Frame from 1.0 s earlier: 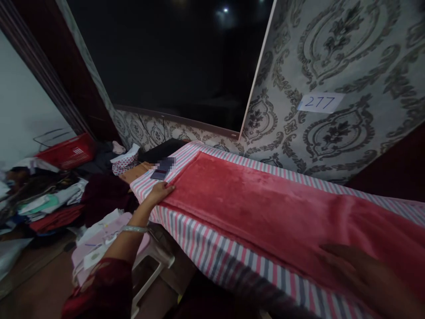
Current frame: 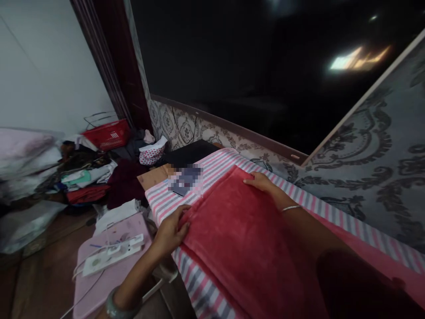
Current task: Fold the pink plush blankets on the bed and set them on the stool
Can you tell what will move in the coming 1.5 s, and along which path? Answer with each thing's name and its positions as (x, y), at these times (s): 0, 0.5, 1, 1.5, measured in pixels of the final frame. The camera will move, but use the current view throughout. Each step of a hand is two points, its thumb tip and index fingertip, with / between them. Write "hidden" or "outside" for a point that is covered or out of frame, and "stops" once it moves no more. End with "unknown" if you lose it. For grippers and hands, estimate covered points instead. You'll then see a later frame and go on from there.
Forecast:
pink plush blanket: (286, 261) (273, 241) (287, 261) outside
left hand: (189, 223)/(191, 208) (181, 196)/(184, 183) (178, 201)/(177, 191) (231, 208)/(233, 191)
right hand: (243, 181)/(246, 181) (245, 165)/(247, 166) (256, 176)/(257, 171) (355, 271)/(341, 246)

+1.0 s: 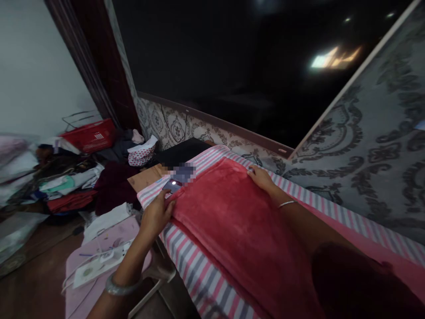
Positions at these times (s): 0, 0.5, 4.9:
pink plush blanket: (279, 248) outside (322, 262)
left hand: (172, 202)/(171, 191) (225, 204)/(226, 188) unknown
right hand: (248, 171)/(248, 167) (336, 250)/(324, 229) unknown

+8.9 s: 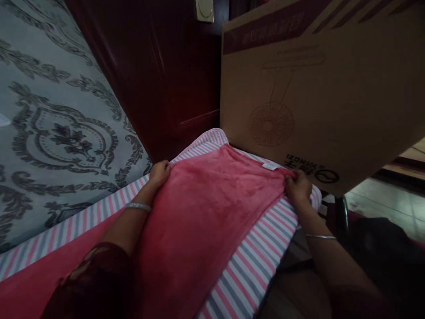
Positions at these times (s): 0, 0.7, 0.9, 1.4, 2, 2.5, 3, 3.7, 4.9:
pink plush blanket: (166, 244) (205, 221) (209, 218) (213, 214) (213, 210) (205, 211) (203, 214) (184, 227) (112, 277)

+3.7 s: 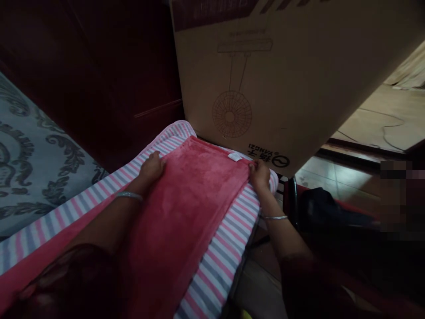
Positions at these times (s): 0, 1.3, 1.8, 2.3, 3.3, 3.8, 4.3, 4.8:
pink plush blanket: (149, 239) outside outside hidden outside outside stops
left hand: (171, 164)/(166, 159) (217, 223)/(215, 218) (203, 268)/(209, 253) outside (188, 291)/(197, 270) (161, 262)/(164, 235) (150, 254)/(154, 232) (101, 207)/(100, 216)
right hand: (251, 165)/(250, 164) (252, 163)/(249, 163) (254, 165)/(251, 164) (254, 165)/(251, 162) (253, 165)/(251, 164) (224, 179)/(231, 162) (206, 189)/(213, 173) (199, 207)/(204, 188)

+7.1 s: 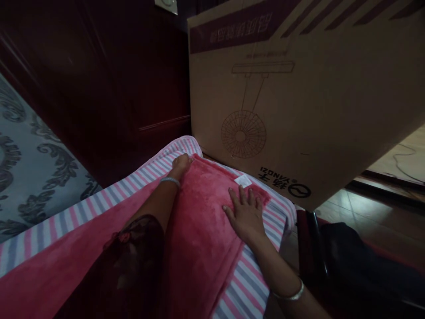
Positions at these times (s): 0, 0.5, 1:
pink plush blanket: (176, 253) (133, 287) (133, 287)
left hand: (192, 158)/(189, 160) (164, 178)/(160, 180) (112, 210)/(110, 218)

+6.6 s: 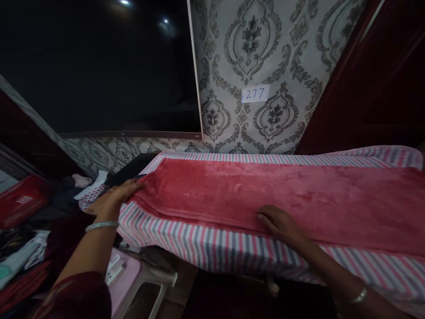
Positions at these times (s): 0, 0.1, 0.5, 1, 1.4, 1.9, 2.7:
pink plush blanket: hidden (278, 194) (286, 199) (288, 196) (300, 195) (316, 198) (309, 198)
right hand: (259, 214)/(254, 217) (248, 204)/(245, 208) (229, 176)/(225, 178) (215, 170)/(217, 162) (232, 160)/(229, 147) (248, 171)/(248, 159) (256, 202)/(260, 182)

